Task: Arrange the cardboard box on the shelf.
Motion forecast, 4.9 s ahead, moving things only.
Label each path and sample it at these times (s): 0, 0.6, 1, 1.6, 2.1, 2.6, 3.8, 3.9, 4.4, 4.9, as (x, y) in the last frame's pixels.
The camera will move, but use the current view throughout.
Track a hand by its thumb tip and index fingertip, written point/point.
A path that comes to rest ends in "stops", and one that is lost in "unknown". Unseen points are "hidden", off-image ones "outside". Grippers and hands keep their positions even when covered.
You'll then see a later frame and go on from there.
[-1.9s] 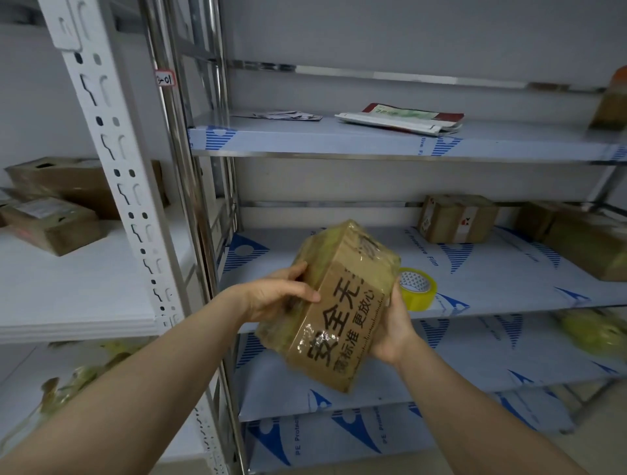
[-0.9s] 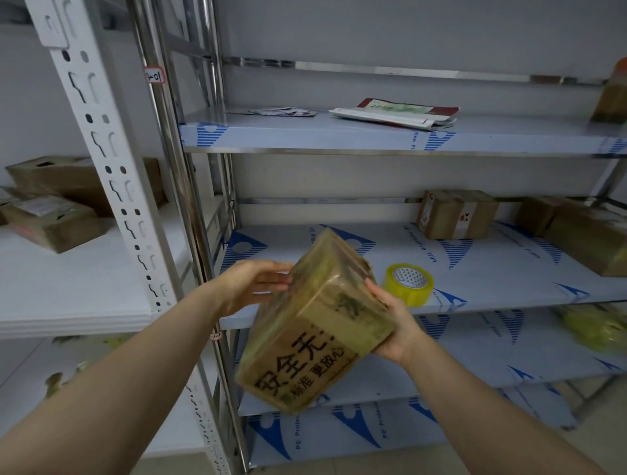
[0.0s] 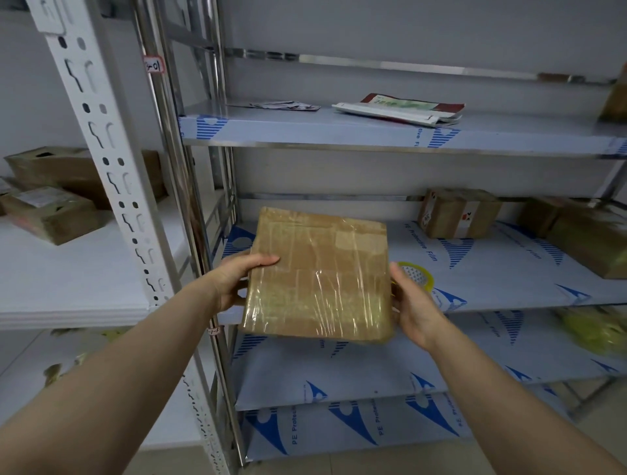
taped cardboard box with Chinese print: (319, 276) (314, 273) (303, 274) (303, 252) (309, 240) (314, 243) (321, 255) (320, 255) (325, 255) (329, 268)
left hand: (283, 261)/(278, 260) (281, 232)/(291, 219) (272, 228)/(282, 218) (278, 203)/(284, 222) (278, 199)/(279, 227) (285, 209)/(284, 235) (291, 227)/(296, 235) (287, 228)/(291, 230) (288, 234)/(294, 231) (282, 249)/(262, 251)
right hand: (386, 267)/(371, 272) (362, 289)/(360, 286) (344, 275)/(337, 289) (312, 237)/(313, 231) (317, 237)/(320, 225) (322, 250)/(329, 229) (352, 227)/(346, 229) (351, 228)/(346, 228) (358, 231)/(348, 232) (395, 259)/(376, 268)

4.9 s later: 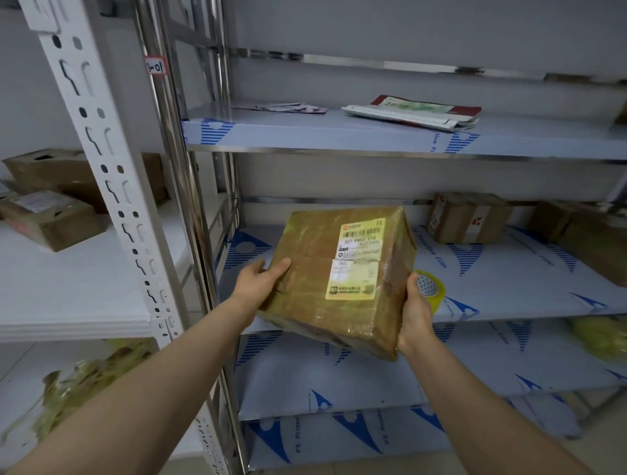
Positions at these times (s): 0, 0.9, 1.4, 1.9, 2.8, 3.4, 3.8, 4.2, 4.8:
taped cardboard box with Chinese print: (338, 279) (319, 277) (316, 266) (322, 274) (320, 283) stops
left hand: (290, 259)/(268, 260) (302, 256)/(257, 250) (306, 243)/(259, 235) (301, 254)/(266, 242) (306, 260)/(299, 244) (316, 266)/(311, 251) (325, 268)/(322, 264) (323, 271)/(322, 265) (327, 274)/(320, 271)
right hand: (409, 270)/(387, 278) (344, 291)/(360, 265) (337, 277)/(350, 268) (341, 284)/(353, 279) (331, 250)/(331, 234) (318, 263)/(311, 258) (319, 254)/(312, 242) stops

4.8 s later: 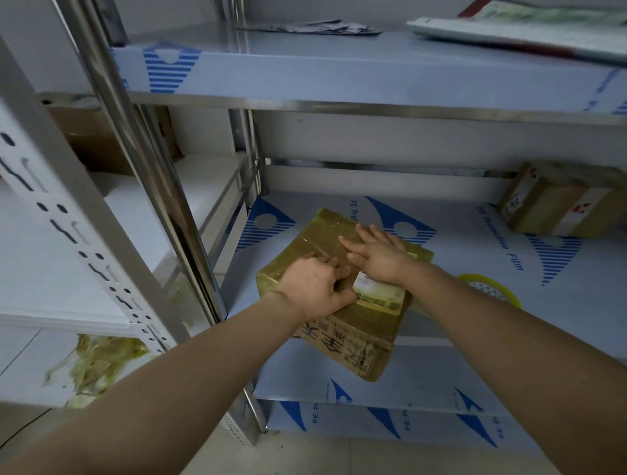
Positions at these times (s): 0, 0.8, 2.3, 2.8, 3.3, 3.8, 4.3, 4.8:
taped cardboard box with Chinese print: (345, 291) (344, 290) (342, 286) (346, 287) (341, 288) (339, 286) (339, 285) (347, 276)
left hand: (356, 290)/(348, 272) (355, 284)/(344, 274) (348, 253)/(340, 237) (350, 249)/(310, 240) (337, 245)/(317, 226) (313, 222)/(306, 226) (375, 265)/(335, 240) (389, 302)/(376, 254)
right hand: (347, 250)/(339, 232) (354, 266)/(341, 252) (376, 255)/(371, 252) (357, 261)/(367, 235) (366, 267)/(383, 225) (404, 267)/(410, 219) (413, 271)/(419, 262) (476, 331)/(475, 301)

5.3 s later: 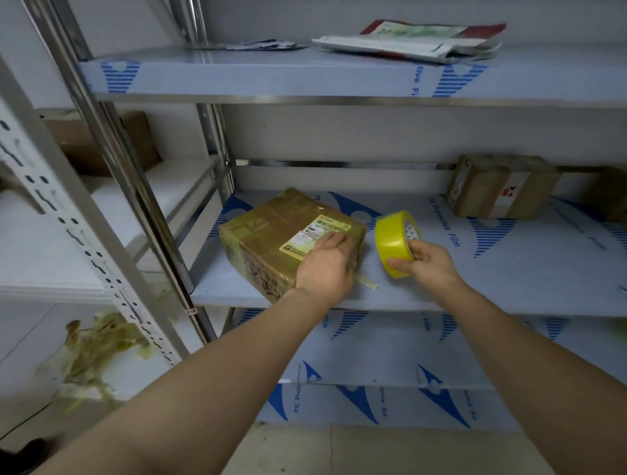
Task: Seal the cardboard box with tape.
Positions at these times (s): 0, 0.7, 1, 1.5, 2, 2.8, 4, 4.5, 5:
taped cardboard box with Chinese print: (291, 247) (278, 253) (278, 253) (278, 253) (289, 251) stops
yellow tape roll: (398, 244) (350, 227) (333, 225) (307, 211) (319, 201) (314, 204) (300, 185) (303, 198) (299, 205)
left hand: (348, 258)/(352, 233) (332, 206)/(331, 209) (317, 203)/(315, 193) (256, 194)/(260, 197) (263, 221)/(238, 211) (297, 188)/(298, 179) (278, 169)/(281, 173) (242, 183)/(237, 178) (248, 200)/(243, 198)
right hand: (389, 264)/(391, 249) (348, 263)/(348, 235) (332, 262)/(333, 235) (301, 240)/(304, 219) (303, 229)/(307, 212) (295, 229)/(304, 211) (285, 177)/(286, 176) (279, 161)/(283, 168) (273, 169)/(287, 181)

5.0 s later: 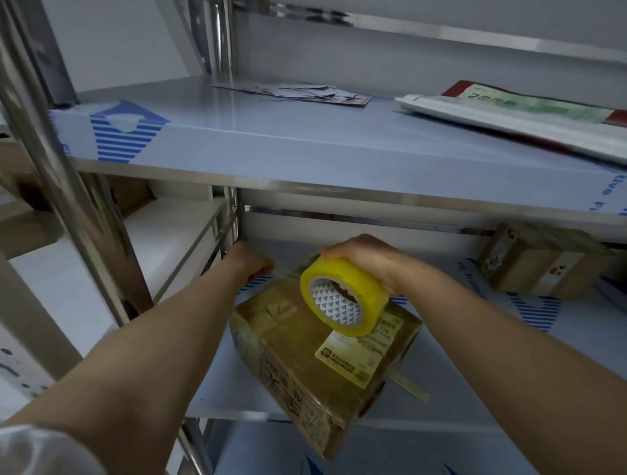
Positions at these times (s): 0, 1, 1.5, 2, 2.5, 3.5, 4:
yellow tape roll: (344, 296) (340, 294) (341, 292) (420, 342) (417, 347) (462, 408) (441, 410)
left hand: (264, 269)/(261, 270) (299, 267)/(291, 291) (280, 278)/(278, 284) (306, 264)/(287, 281) (335, 267)/(285, 257) (331, 269)/(288, 257) (369, 295)/(313, 265)
right hand: (314, 248)/(325, 258) (309, 244)/(318, 263) (336, 258)/(327, 270) (389, 302)/(396, 314) (388, 304)/(389, 308) (411, 346)/(455, 369) (403, 352)/(421, 361)

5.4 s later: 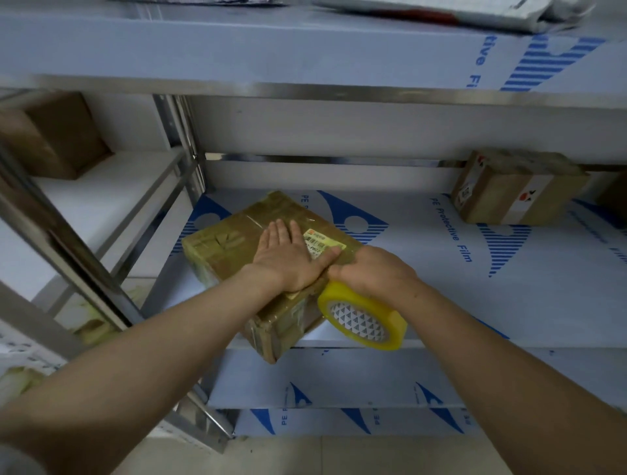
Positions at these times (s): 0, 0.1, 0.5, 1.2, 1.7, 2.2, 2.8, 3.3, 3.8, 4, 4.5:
taped cardboard box with Chinese print: (271, 272) (271, 272) (272, 258) (272, 254) (280, 260) (281, 262) (283, 283) (291, 339) (203, 330) (201, 302) (223, 285)
yellow tape roll: (362, 314) (359, 314) (352, 308) (343, 309) (338, 316) (339, 316) (344, 314) (347, 265) (268, 252) (268, 263) (284, 358)
left hand: (335, 246)/(291, 216) (318, 231)/(278, 205) (303, 210)/(248, 187) (334, 246)/(296, 217) (332, 262)/(313, 224) (330, 258)/(313, 231) (286, 292)/(257, 252) (244, 230)/(228, 241) (222, 208)/(213, 206) (213, 188)/(206, 191) (214, 179)/(208, 183)
right hand: (327, 268)/(339, 267) (323, 265)/(335, 263) (321, 261)/(331, 264) (325, 256)/(329, 259) (328, 271)/(336, 283) (320, 270)/(332, 284) (328, 274)/(337, 288) (329, 211)/(329, 229) (280, 170)/(261, 220) (260, 190)/(255, 222) (251, 298)/(273, 341)

